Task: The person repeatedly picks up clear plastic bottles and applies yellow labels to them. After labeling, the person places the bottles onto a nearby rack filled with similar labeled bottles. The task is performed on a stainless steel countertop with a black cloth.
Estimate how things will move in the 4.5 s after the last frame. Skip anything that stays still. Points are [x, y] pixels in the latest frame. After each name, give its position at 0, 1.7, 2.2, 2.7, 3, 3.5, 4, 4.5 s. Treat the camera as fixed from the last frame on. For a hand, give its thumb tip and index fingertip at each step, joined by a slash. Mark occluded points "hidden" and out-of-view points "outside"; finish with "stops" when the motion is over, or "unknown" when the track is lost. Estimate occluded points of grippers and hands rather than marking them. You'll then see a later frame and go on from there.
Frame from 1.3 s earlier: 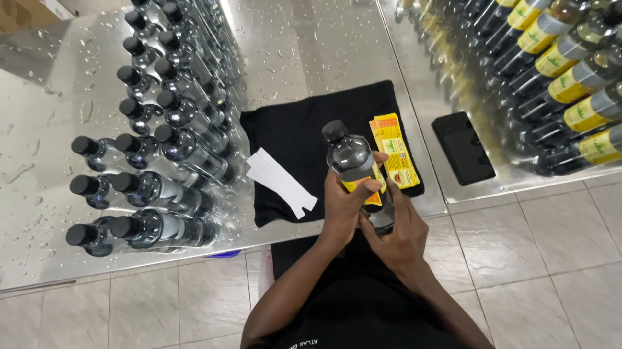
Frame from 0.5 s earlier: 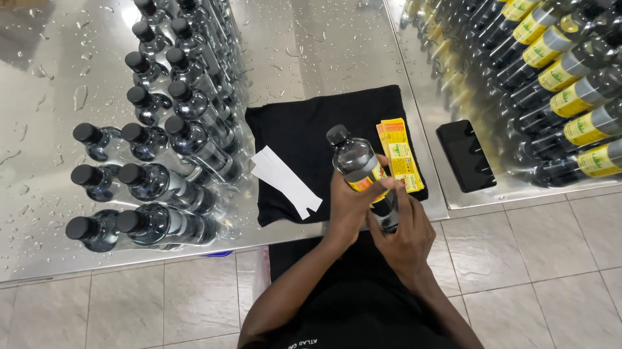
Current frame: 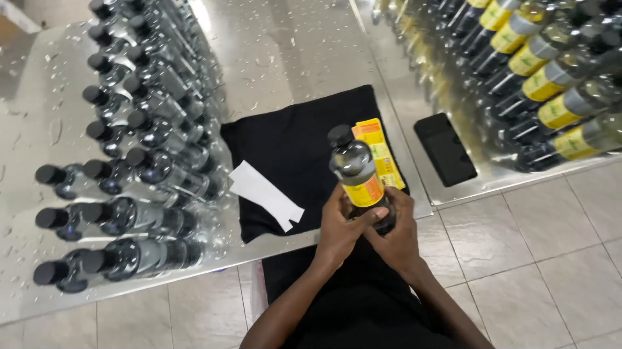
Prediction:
clear plastic bottle with black cap: [178, 176] [178, 176] [178, 176] [178, 176] [178, 176] [178, 176] [192, 164] [308, 164]
yellow label: hidden hidden hidden hidden hidden [379, 154] [382, 159] [403, 163]
left hand: [390, 213]/[367, 178] [301, 234]/[287, 226] [298, 227]/[286, 220] [290, 214]/[281, 203] [290, 209]/[284, 200] [219, 187]/[165, 190] [200, 167]/[153, 182] [313, 156]/[279, 134]

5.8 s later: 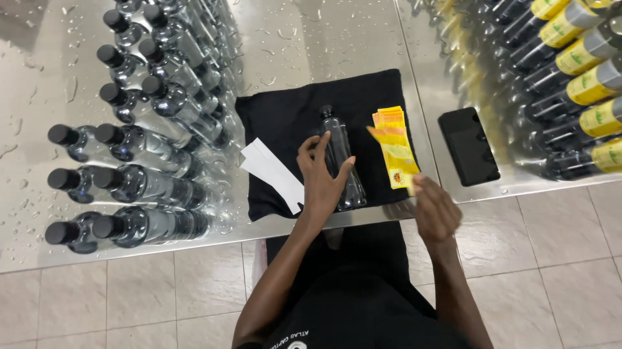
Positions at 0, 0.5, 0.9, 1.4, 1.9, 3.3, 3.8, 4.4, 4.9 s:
yellow label: [397, 155] [405, 158] [397, 167] [391, 184] [401, 194] [391, 208] [402, 198] [337, 181] [350, 174]
white label backing strip: hidden hidden hidden hidden hidden hidden [275, 176] [261, 177] [261, 177]
left hand: [353, 159]/[328, 134] [354, 161]/[348, 141] [355, 166]/[353, 154] [375, 192]/[376, 182] [363, 189]/[363, 181] [383, 212]/[400, 198] [236, 160]/[237, 154] [312, 170]/[321, 166] [326, 173]/[325, 168]
right hand: [417, 188]/[411, 190] [439, 182]/[441, 183] [436, 188]/[450, 180] [375, 197]/[388, 178] [427, 193]/[423, 192] [393, 216]/[395, 209] [442, 202]/[440, 195] [362, 215]/[351, 216] [392, 202]/[378, 178]

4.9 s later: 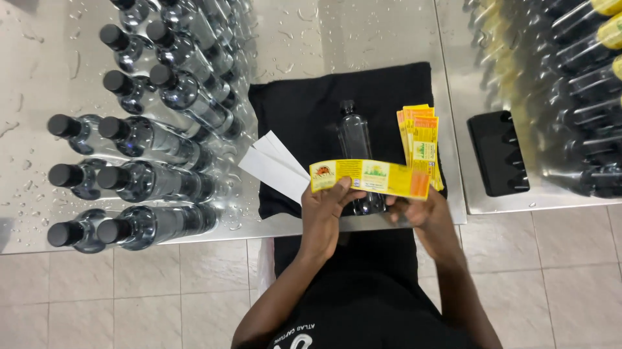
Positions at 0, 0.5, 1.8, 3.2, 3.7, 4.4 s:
clear plastic bottle with black cap: [358, 152] [358, 152] [359, 156] [375, 155] [411, 192] [409, 199]
yellow label: [370, 177] [367, 160] [364, 145] [370, 172] [411, 200] [410, 227]
left hand: [347, 180]/[345, 171] [344, 161]/[341, 161] [341, 147]/[338, 132] [347, 159]/[344, 141] [371, 204]/[350, 170] [394, 245]/[399, 196]
right hand: [415, 214]/[400, 183] [377, 148]/[384, 148] [375, 133]/[383, 137] [372, 185]/[376, 178] [398, 218]/[388, 184] [378, 214]/[410, 184]

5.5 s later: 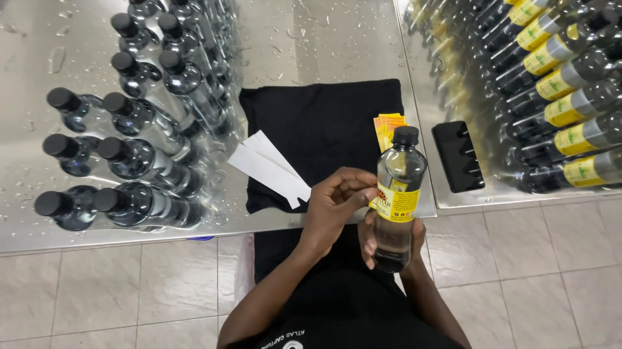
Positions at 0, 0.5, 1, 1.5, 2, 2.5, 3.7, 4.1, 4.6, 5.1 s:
clear plastic bottle with black cap: [398, 202] [411, 201] [414, 198] [407, 194] [360, 182] [362, 185] [378, 183] stops
yellow label: [397, 204] [410, 204] [412, 198] [408, 202] [372, 178] [366, 188] [381, 188] [382, 194] [383, 191] [381, 189]
left hand: [375, 190]/[374, 175] [389, 197]/[389, 176] [392, 191]/[387, 166] [375, 202]/[384, 181] [368, 179]/[363, 158] [373, 176]/[376, 147] [400, 207]/[397, 164] [394, 190]/[393, 155] [398, 186]/[386, 162] [388, 199]/[375, 160]
right hand: [421, 221]/[367, 217] [439, 224]/[384, 227] [437, 222]/[386, 223] [409, 225]/[393, 189] [374, 226]/[365, 190] [368, 230]/[371, 192] [375, 222]/[406, 199] [376, 227]/[407, 207] [381, 222]/[407, 208] [378, 219]/[409, 198]

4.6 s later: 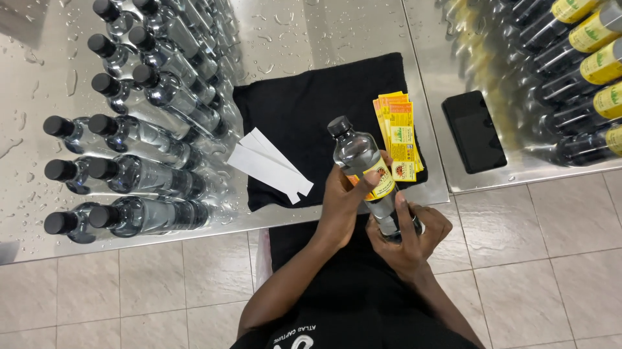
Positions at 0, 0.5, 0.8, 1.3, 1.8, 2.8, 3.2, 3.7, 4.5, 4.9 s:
clear plastic bottle with black cap: [369, 178] [369, 175] [375, 157] outside outside hidden hidden hidden hidden hidden
clear plastic bottle with black cap: [182, 103] [182, 103] [182, 103] [182, 103] [182, 103] [182, 103] [199, 100] [336, 130] [345, 150] [343, 149]
yellow label: [373, 181] [373, 179] [375, 163] [462, 6] outside hidden hidden hidden hidden hidden
yellow label: hidden hidden hidden hidden hidden hidden hidden hidden [402, 147] [410, 167]
left hand: [384, 177]/[375, 150] [376, 190]/[364, 149] [382, 186]/[350, 132] [355, 179]/[353, 157] [312, 177]/[312, 175] [312, 192]/[314, 187] [301, 231]/[307, 232] [302, 227]/[307, 227] [344, 184]/[349, 167] [351, 185]/[347, 163]
right hand: [376, 214]/[401, 198] [374, 211]/[403, 186] [367, 206]/[397, 168] [426, 32]/[459, 6] outside [245, 108]/[255, 89] [191, 121]/[213, 94] [328, 136]/[343, 110] [384, 205]/[391, 173] [447, 197]/[444, 188]

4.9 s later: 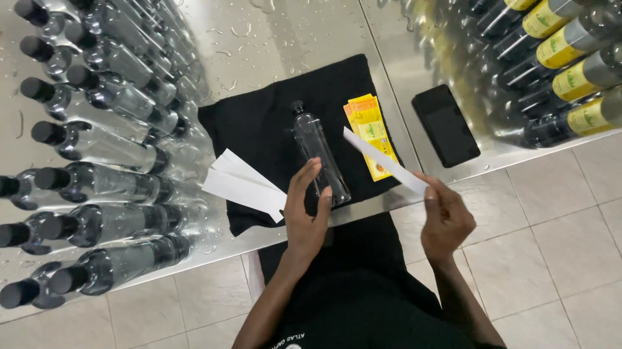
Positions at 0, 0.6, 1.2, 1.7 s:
yellow label: [386, 162] [346, 187] [362, 209] [370, 214]
left hand: [329, 190]/[321, 168] [323, 194]/[323, 180] [350, 204]/[346, 195] [363, 206]/[366, 200]
right hand: [425, 188]/[421, 179] [335, 205]/[342, 185] [362, 196]/[360, 192] [374, 199]/[372, 199]

